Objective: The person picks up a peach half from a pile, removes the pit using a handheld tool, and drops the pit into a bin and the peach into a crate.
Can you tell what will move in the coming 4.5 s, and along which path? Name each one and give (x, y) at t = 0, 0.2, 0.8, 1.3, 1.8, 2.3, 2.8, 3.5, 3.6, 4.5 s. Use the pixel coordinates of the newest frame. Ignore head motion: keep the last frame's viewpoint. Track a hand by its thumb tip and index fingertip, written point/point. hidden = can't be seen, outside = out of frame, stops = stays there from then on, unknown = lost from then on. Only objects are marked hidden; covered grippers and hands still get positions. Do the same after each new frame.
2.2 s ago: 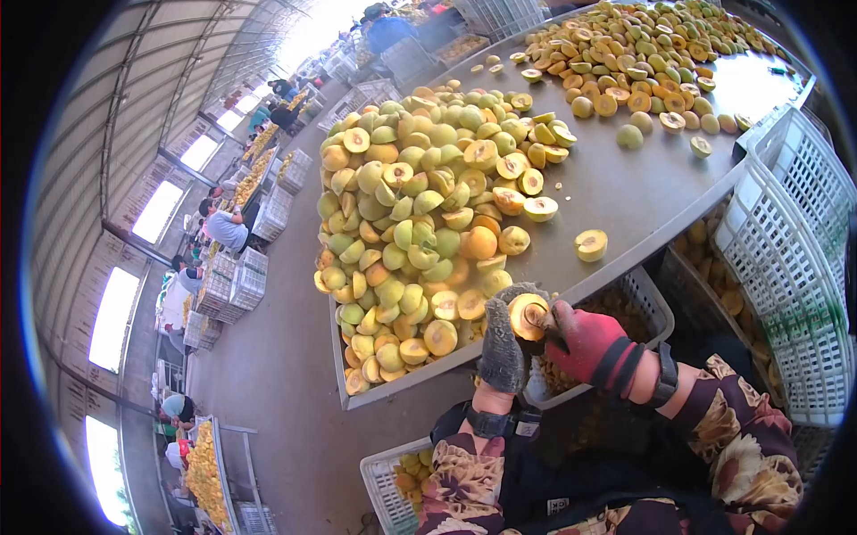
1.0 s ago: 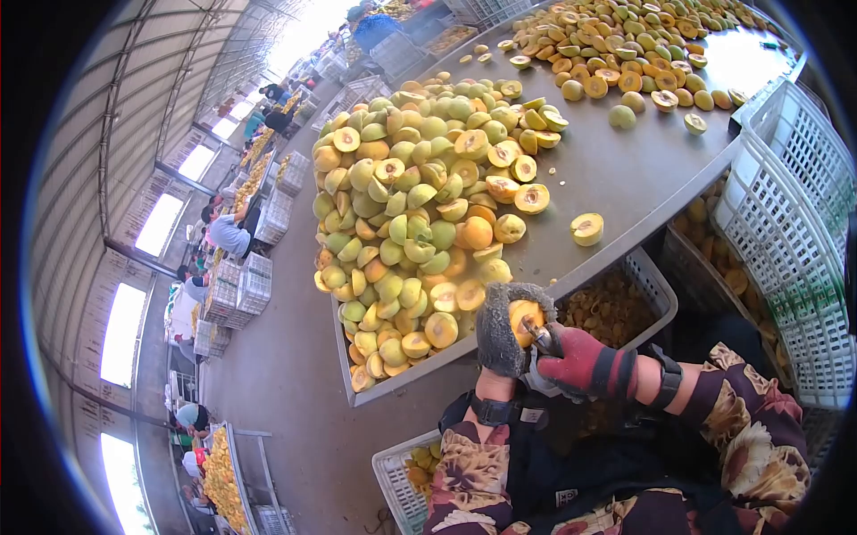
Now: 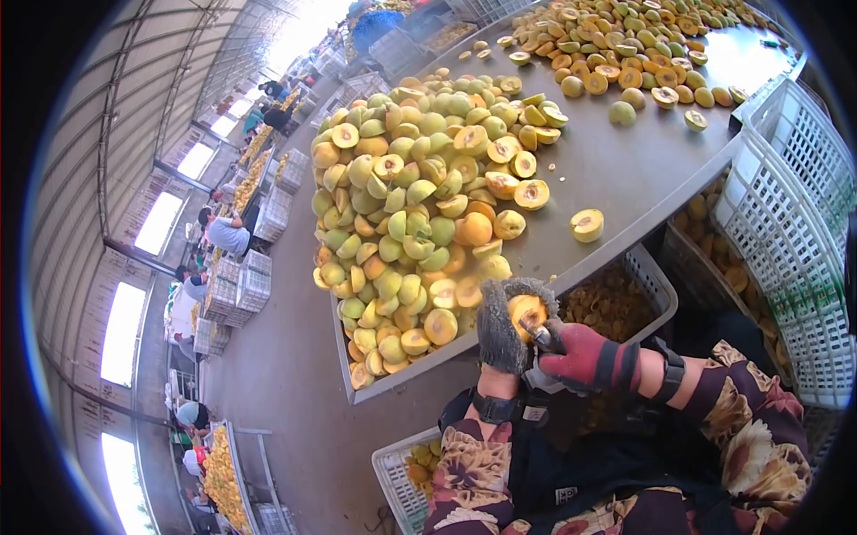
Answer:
metal pitting tool: (541, 334) (543, 326) (552, 334) (560, 325) (559, 329) (578, 313) (577, 308) (569, 317) (569, 315) (550, 299)
orange peach half: (528, 316) (528, 314) (538, 311) (543, 315) (529, 322) (499, 357) (461, 396) hidden hidden hidden
yellow peach half: (469, 290) (469, 290) (469, 290) (469, 290) (469, 290) (469, 290) (469, 290) (469, 290) (473, 290) (531, 325)
peach pit: (530, 321) (532, 321) (542, 317) (550, 320) (550, 330) hidden hidden hidden hidden hidden
left hand: (496, 286)/(536, 295) (507, 286)/(536, 290) (498, 282)/(544, 286) (504, 281)/(547, 287) (522, 296)/(515, 295) (557, 340)/(555, 313) (436, 379)/(455, 356) (474, 312)/(459, 277) (472, 309)/(466, 274) (498, 301)/(535, 298)
right hand: (539, 362)/(538, 348) (551, 350)/(555, 325) (555, 365)/(548, 367) (572, 341)/(576, 326) (583, 334)/(582, 322) (605, 321)/(604, 307) (592, 332)/(596, 306) (585, 336)/(588, 314) (585, 334)/(590, 313) (547, 327)/(548, 297)

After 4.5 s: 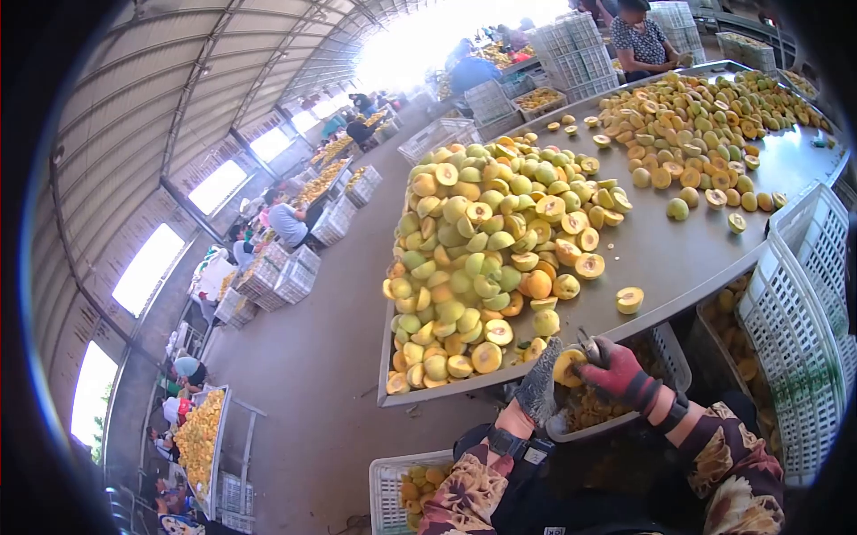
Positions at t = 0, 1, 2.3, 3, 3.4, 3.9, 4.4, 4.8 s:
metal pitting tool: (589, 348) (573, 354) (573, 369) (571, 375) (573, 381) (570, 382) (576, 377) (586, 366)
yellow peach half: (569, 366) (560, 351) (565, 354) (561, 364) (565, 370) (568, 365) (567, 364) (563, 358)
peach pit: hidden (565, 351) (570, 354) (565, 365) (567, 372) (567, 369) (570, 369) (582, 363)
left hand: (547, 342)/(576, 347) (569, 343)/(567, 334) (581, 349)/(570, 335) (543, 329)/(572, 351) (549, 333)/(571, 351) (549, 329)/(577, 349) (541, 327)/(575, 345) (580, 355)/(580, 344)
right hand: (583, 368)/(588, 347) (577, 378)/(588, 357) (565, 388)/(572, 368) (569, 398)/(579, 380) (567, 401)/(571, 392) (568, 399)/(565, 408) (581, 397)/(586, 377) (600, 379)/(603, 371)

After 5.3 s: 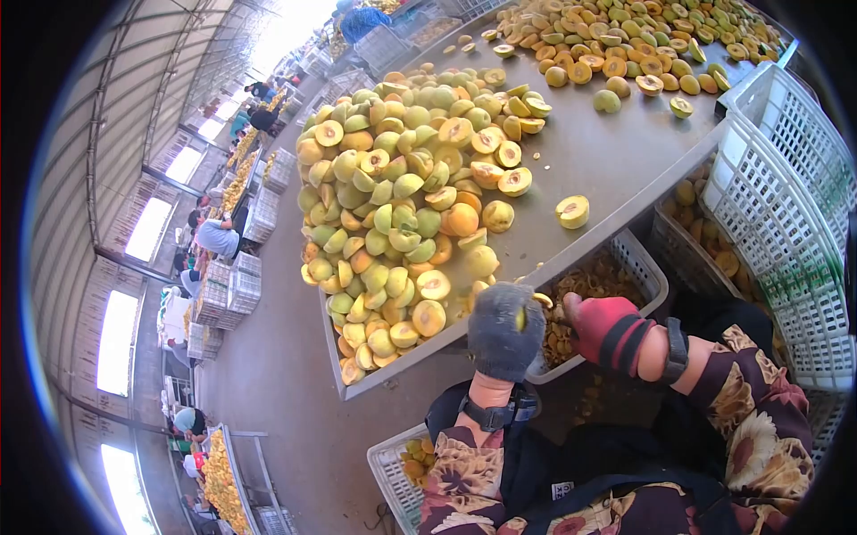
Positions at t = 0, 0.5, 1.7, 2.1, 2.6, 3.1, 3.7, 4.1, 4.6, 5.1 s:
metal pitting tool: (556, 308) (575, 300) (547, 278) (550, 267) (537, 289) (532, 302) (532, 315) (535, 322) (533, 326) (531, 333)
yellow peach half: (520, 318) (476, 340) hidden hidden hidden hidden hidden hidden hidden hidden
pale yellow peach half: (433, 285) (433, 285) (472, 282) (521, 292) (515, 288) (515, 301) (515, 307) (517, 311) (516, 308) (519, 314)
peach pit: hidden hidden hidden hidden (521, 286) (520, 300) (521, 306) (523, 313) (520, 313) (521, 321)
left hand: (531, 303)/(529, 293) (443, 315)/(468, 292) (494, 303)/(459, 261) (512, 308)/(512, 269) (483, 275)/(514, 259) (520, 291)/(512, 274) (527, 297)/(510, 284) (499, 283)/(521, 287) (528, 298)/(520, 288) (496, 282)/(531, 294)
right hand: (579, 331)/(580, 314) (591, 320)/(594, 301) (546, 303)/(561, 286) (545, 274)/(536, 278) (539, 316)/(547, 278) (538, 331)/(543, 295) (531, 342)/(537, 315) (534, 353)/(535, 339) (531, 353)/(527, 348) (535, 361)/(526, 359)

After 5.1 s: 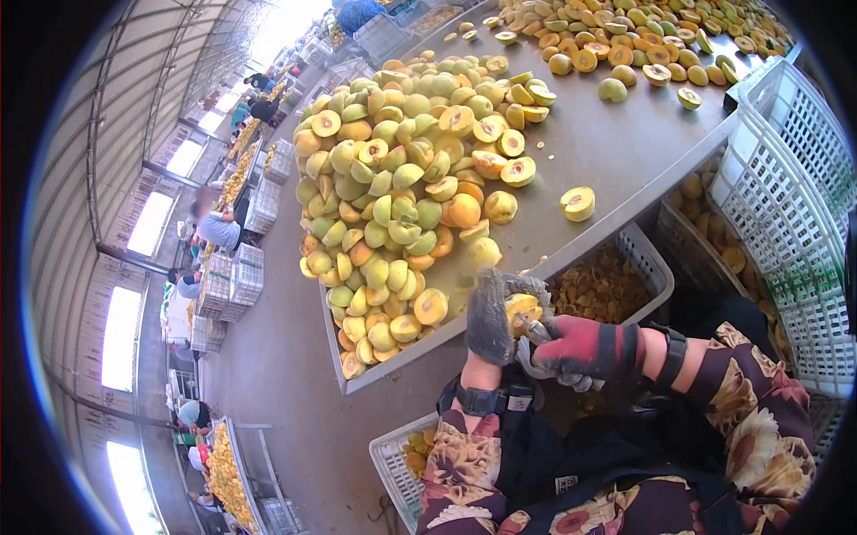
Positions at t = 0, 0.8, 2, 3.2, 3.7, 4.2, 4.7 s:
metal pitting tool: (534, 330) (554, 294) (572, 283) (534, 294) (532, 314) (536, 323) (536, 329)
yellow-green peach half: (483, 253) (483, 253) (484, 249) (520, 292) (518, 306) (522, 311) (525, 313)
peach pit: (524, 318) (543, 291) hidden hidden hidden hidden hidden
peach pit: hidden hidden hidden (522, 289) (522, 305) (525, 314) (526, 318)
left hand: (498, 278)/(535, 290) (518, 292)/(515, 273) (509, 253)/(462, 254) (520, 289)/(516, 269) (516, 289)/(523, 280) (536, 308)/(526, 286) (534, 300)/(530, 289)
right hand: (538, 361)/(529, 357) (573, 309)/(575, 297) (583, 308)/(591, 281) (538, 322)/(546, 290) (534, 340)/(540, 316) (534, 350)/(534, 328) (536, 354)/(539, 338)

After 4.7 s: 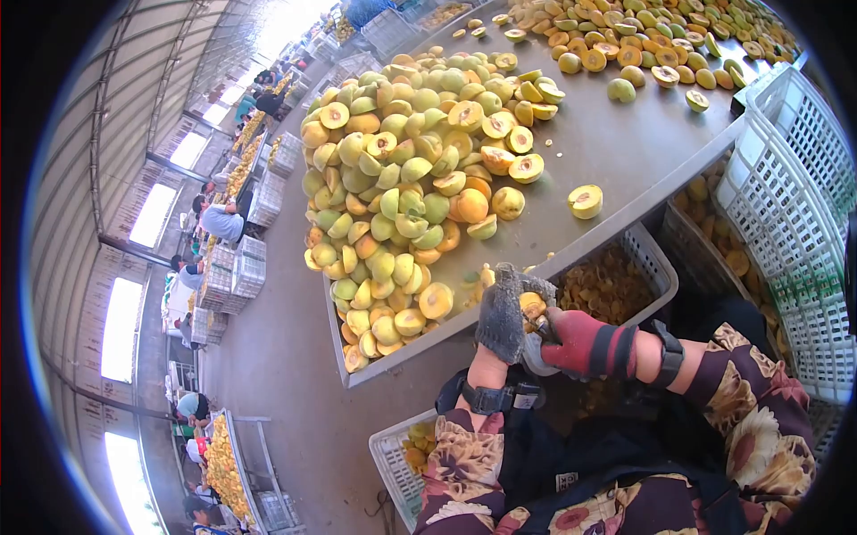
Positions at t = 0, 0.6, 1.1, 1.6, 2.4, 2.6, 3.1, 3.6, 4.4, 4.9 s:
metal pitting tool: (542, 325) (536, 332) (557, 316) (575, 283) (563, 288) (553, 286) (537, 292) (541, 281) (551, 260) (552, 264)
yellow-green peach half: (532, 309) (528, 312) (503, 296) (399, 384) hidden hidden hidden hidden hidden hidden
yellow-orange peach half: hidden hidden hidden hidden (480, 285) (472, 277) (509, 288) (503, 277) (491, 284) (502, 288)
peach pit: hidden hidden hidden hidden hidden hidden (512, 287) (504, 277) (491, 284) (502, 288)
left hand: (541, 296)/(537, 285) (497, 276)/(539, 293) (451, 272)/(505, 263) (394, 371)/(394, 362) (484, 285)/(481, 266) (477, 280)/(471, 262) (481, 278)/(511, 261) (509, 280)/(511, 261) (458, 280)/(495, 262) (527, 292)/(508, 262)
right hand: (542, 351)/(545, 335) (542, 344)/(545, 360) (562, 343)/(566, 329) (585, 304)/(591, 280) (574, 309)/(581, 286) (562, 310)/(570, 286) (547, 317)/(555, 290) (544, 309)/(550, 284) (540, 292)/(543, 270) (546, 293)/(551, 264)

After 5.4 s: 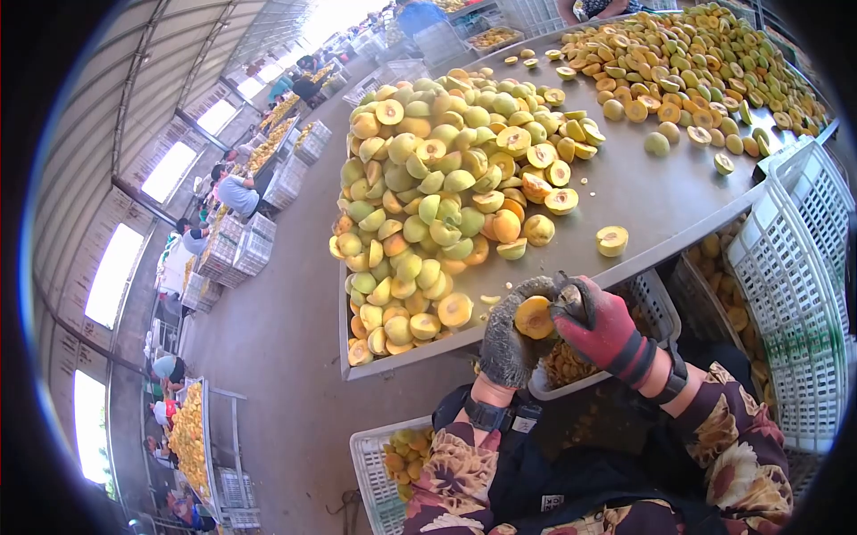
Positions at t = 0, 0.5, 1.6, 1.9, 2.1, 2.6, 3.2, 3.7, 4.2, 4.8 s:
metal pitting tool: (569, 296) (563, 302) (556, 314) (554, 324) (557, 331) (553, 339) (554, 341) (554, 345) (551, 340) (568, 319)
peach pit: (537, 317) hidden (549, 306) (547, 314) (549, 317) (546, 325) (549, 329) (548, 333) (545, 329) (557, 317)
left hand: (548, 308)/(552, 285) (527, 297)/(552, 287) (550, 306)/(548, 288) (548, 309)/(545, 295) (552, 313)/(549, 296) (560, 319)/(551, 305) (559, 316)/(552, 306) (557, 320)/(555, 312) (533, 300)/(550, 305) (541, 313)/(545, 304)
right hand: (558, 322)/(565, 289) (561, 325)/(561, 287) (553, 342)/(567, 309) (548, 351)/(559, 325) (548, 355)/(553, 336) (549, 363)/(543, 360) (551, 369)/(548, 370) (556, 368)/(555, 378) (553, 365)/(559, 350) (582, 335)/(584, 323)

